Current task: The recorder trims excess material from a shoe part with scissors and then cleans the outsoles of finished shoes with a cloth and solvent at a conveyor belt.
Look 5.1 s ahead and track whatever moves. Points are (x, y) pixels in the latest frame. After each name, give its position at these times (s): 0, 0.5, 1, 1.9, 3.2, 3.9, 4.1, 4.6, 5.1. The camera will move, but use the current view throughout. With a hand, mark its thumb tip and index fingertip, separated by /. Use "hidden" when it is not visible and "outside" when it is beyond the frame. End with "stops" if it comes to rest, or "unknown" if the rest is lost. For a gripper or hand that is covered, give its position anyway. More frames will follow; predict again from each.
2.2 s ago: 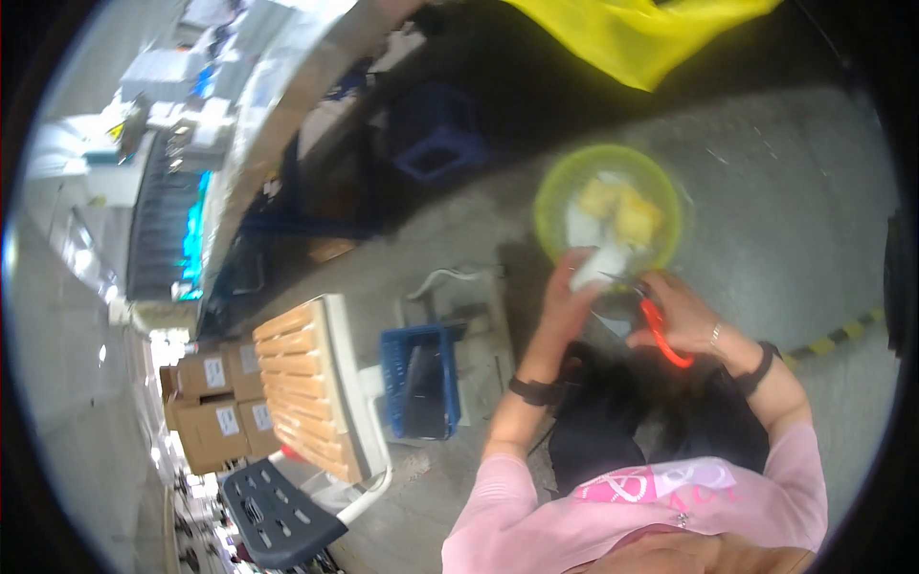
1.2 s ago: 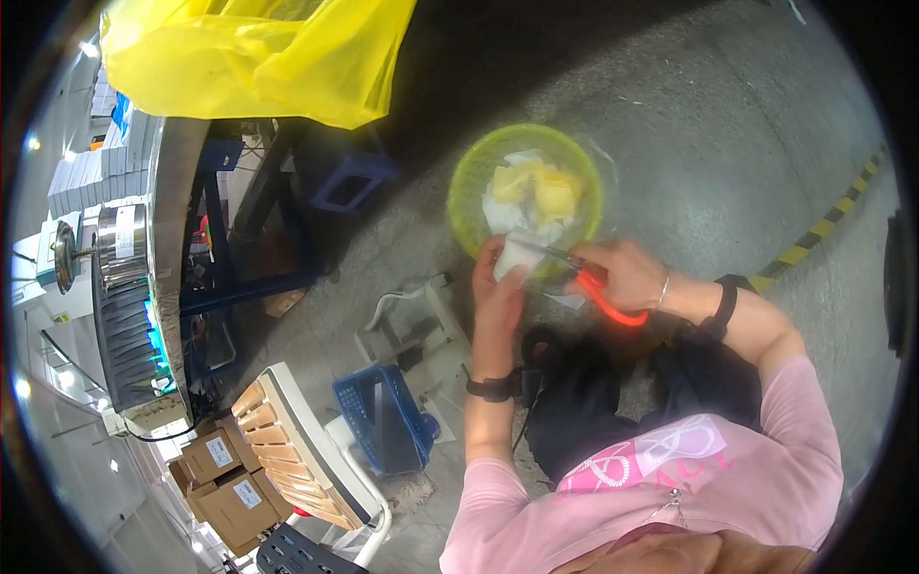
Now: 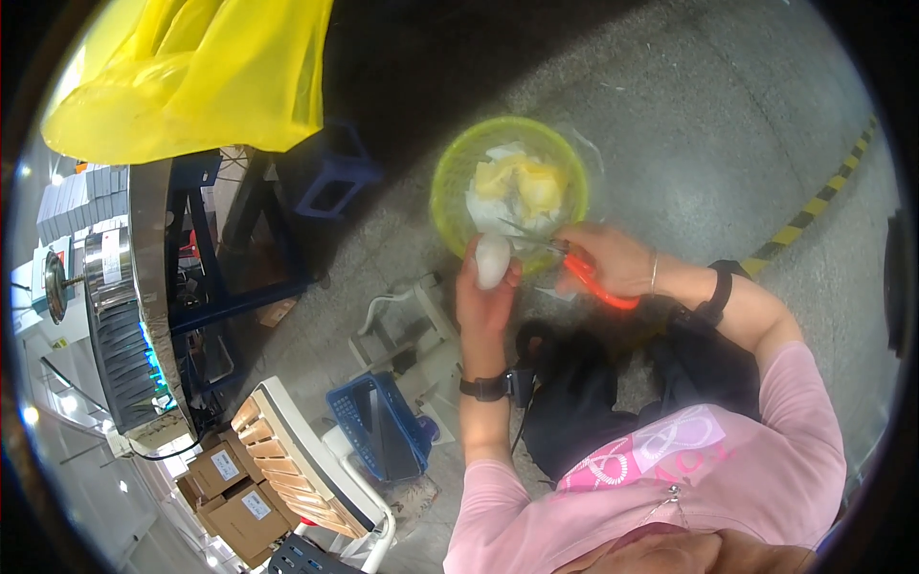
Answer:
orange-handled scissors: (574, 263) (578, 270) (579, 272) (577, 271) (407, 340) hidden hidden hidden hidden
white cloth wad: (492, 260) (509, 263) (501, 265) (508, 268) (520, 430) (529, 444) (528, 441) (492, 539) outside
left hand: (469, 259)/(483, 233) (482, 257)/(496, 238) (474, 252)/(491, 236) (482, 254)/(505, 244) (506, 434)/(510, 422) (518, 434)/(526, 426) (517, 439)/(527, 430) (541, 566)/(539, 544) outside
right hand: (564, 290)/(557, 243) (569, 306)/(557, 248) (566, 298)/(559, 254) (563, 292)/(556, 256) (420, 351)/(413, 339) (393, 367)/(390, 366) (385, 348)/(382, 349) (552, 349)/(553, 350) outside

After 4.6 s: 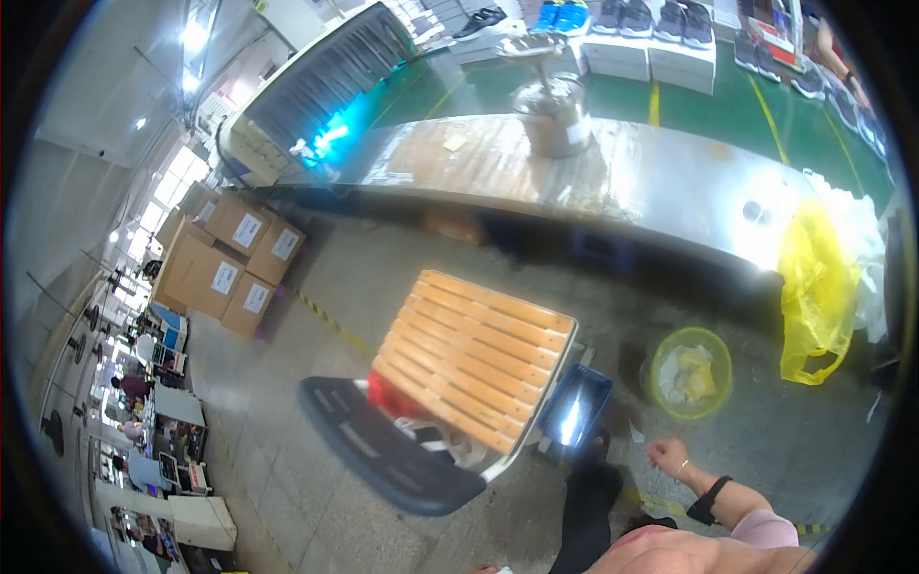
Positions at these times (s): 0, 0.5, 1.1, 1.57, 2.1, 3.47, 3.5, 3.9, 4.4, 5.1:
white cloth wad: (475, 521) (381, 567) (236, 427) (224, 324) (265, 228) (488, 161) (487, 158) (469, 155) (465, 180) (466, 153)
pair of blue sneakers: (560, 17) (560, 17) (560, 17) (560, 17) (560, 17) (560, 17) (560, 17) (560, 17) (533, 36) (426, 59)
left hand: (506, 563)/(504, 549) (369, 557)/(388, 554) (230, 431)/(242, 424) (219, 328)/(230, 322) (263, 231)/(276, 227) (415, 107)/(423, 113) (418, 104)/(426, 109) (476, 56)/(486, 53) (547, 35)/(546, 26) (418, 59)/(423, 60)
right hand: (648, 450)/(644, 451) outside/(381, 552) (226, 436)/(232, 422) (218, 326)/(224, 320) (252, 231)/(265, 222) (489, 156)/(494, 163) (486, 154)/(491, 161) (469, 150)/(470, 157) (466, 174)/(467, 185) (463, 147)/(464, 158)

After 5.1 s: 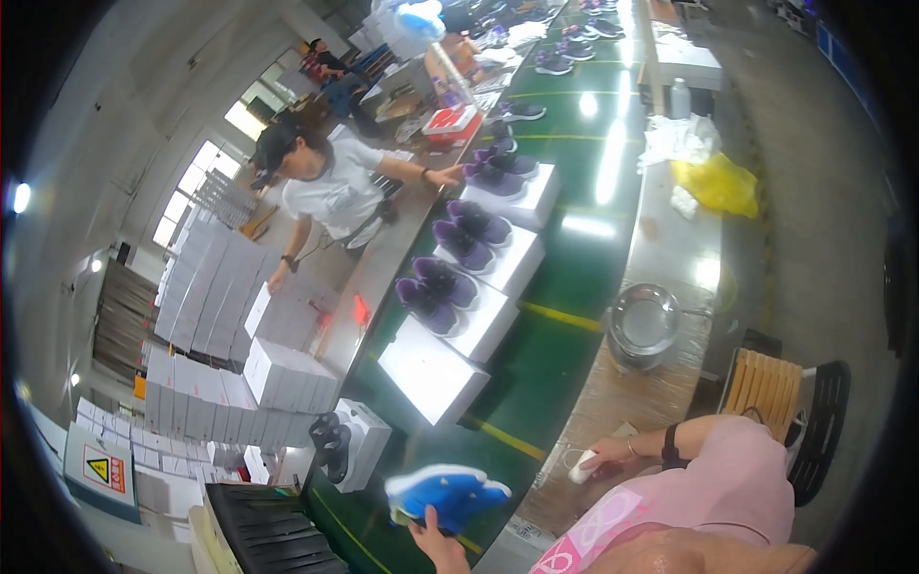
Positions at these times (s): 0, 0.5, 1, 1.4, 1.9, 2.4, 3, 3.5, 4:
white cloth wad: (583, 466) (620, 387) (652, 305) (647, 308) (652, 303) (650, 302) (657, 291) (634, 345) (534, 520)
pair of blue sneakers: (442, 497) (529, 537) (534, 527) (535, 532) (539, 523) (541, 518) (545, 519) (536, 515) (554, 514)
left hand: (429, 509)/(417, 502) (516, 536)/(502, 533) (553, 551)/(542, 560) (552, 554)/(544, 561) (568, 546)/(550, 551) (581, 549)/(568, 540) (592, 544)/(574, 537) (494, 547)/(516, 520) (514, 543)/(540, 517)
right hand: (582, 467)/(582, 470) (618, 403)/(617, 382) (651, 319)/(653, 293) (647, 322)/(648, 296) (649, 317)/(650, 292) (650, 314)/(651, 287) (653, 300)/(659, 273) (625, 357)/(630, 334) (540, 528)/(532, 515)

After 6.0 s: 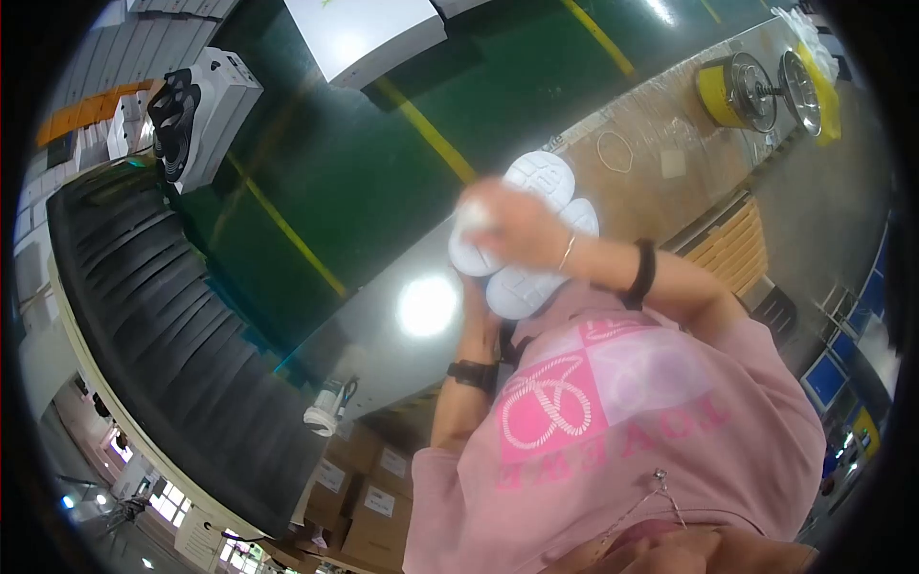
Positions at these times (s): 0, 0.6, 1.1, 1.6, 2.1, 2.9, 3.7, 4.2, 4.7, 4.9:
white cloth wad: (472, 217) (520, 184) (548, 216) (532, 266) (552, 203) (692, 112) (813, 98) (797, 87) (782, 78) (779, 83)
pair of blue sneakers: (524, 237) (533, 252) (533, 251) (536, 240) (532, 248) (532, 237) (504, 220) (506, 217) (320, 154) (288, 106)
left hand: (452, 252)/(483, 227) (477, 258)/(494, 240) (498, 261)/(509, 268) (502, 262)/(512, 269) (499, 262)/(508, 270) (471, 248)/(502, 230) (465, 232)/(505, 211) (496, 247)/(514, 213) (244, 152)/(296, 109) (210, 69)/(238, 58)
right hand: (471, 237)/(468, 202) (514, 214)/(510, 175) (538, 239)/(535, 197) (534, 270)/(523, 229) (546, 236)/(538, 198) (680, 119)/(690, 94) (795, 88)/(813, 83) (786, 82)/(800, 73) (775, 77)/(788, 68) (773, 82)/(786, 71)

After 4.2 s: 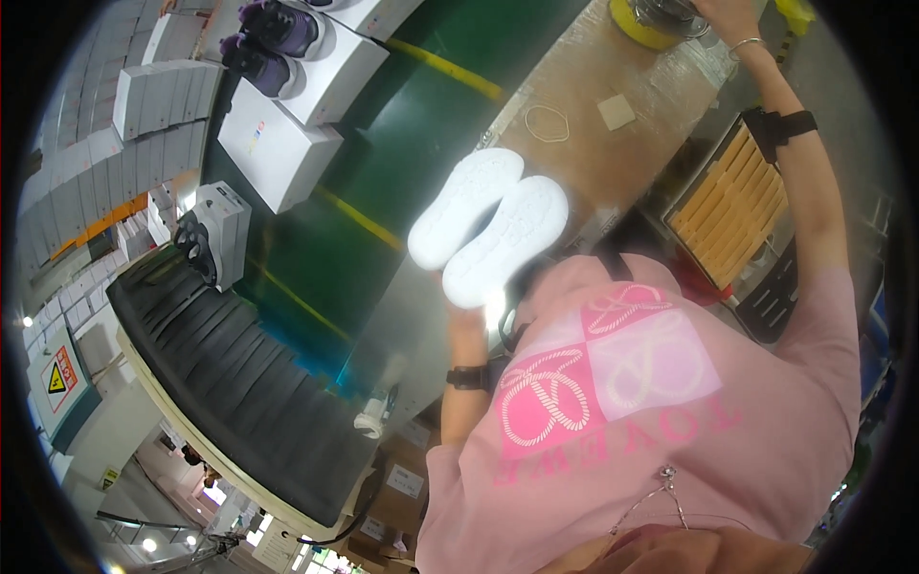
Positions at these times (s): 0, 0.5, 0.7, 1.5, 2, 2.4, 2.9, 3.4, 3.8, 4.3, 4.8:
white cloth wad: outside outside outside outside (699, 13) outside outside outside outside (693, 13) (497, 233)
pair of blue sneakers: (487, 225) (313, 222) (280, 191) (265, 219) stops
pair of purple sneakers: (269, 47) (269, 47) (269, 47) (260, 56) (259, 62) (223, 104) (462, 258) (480, 253) (480, 245) (478, 251) hidden
left hand: (437, 268)/(458, 232) (241, 261)/(266, 218) (205, 206)/(222, 187) (253, 69)/(224, 70) (276, 65)/(248, 67) (254, 126)/(232, 129) (426, 279)/(439, 263) (466, 288)/(456, 274) (464, 273)/(451, 275) (452, 261)/(471, 233) unknown
right hand: outside outside outside (676, 7)/outside (697, 18)/outside (680, 13)/outside (677, 1)/outside outside outside (675, 23)/outside (502, 249)/(484, 225)

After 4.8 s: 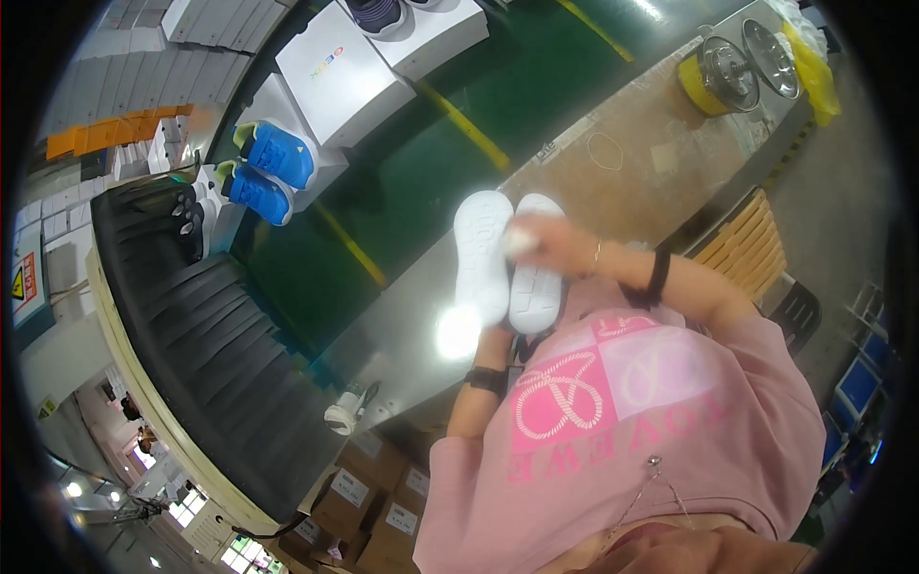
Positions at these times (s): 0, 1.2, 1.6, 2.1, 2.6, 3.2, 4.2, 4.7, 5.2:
white cloth wad: (520, 241) (590, 211) (543, 303) (545, 244) (526, 208) (526, 224) (507, 236) (519, 220) (471, 184)
pair of purple sneakers: hidden hidden (520, 249) (529, 248) (527, 237) (509, 218) (508, 215) (525, 265) (524, 258)
right hand: (520, 259)/(508, 230) (576, 230)/(581, 199) (547, 311)/(531, 288) (544, 261)/(535, 234) (527, 236)/(514, 205) (532, 237)/(500, 219) (509, 248)/(491, 212) (521, 244)/(508, 214) (478, 199)/(472, 174)

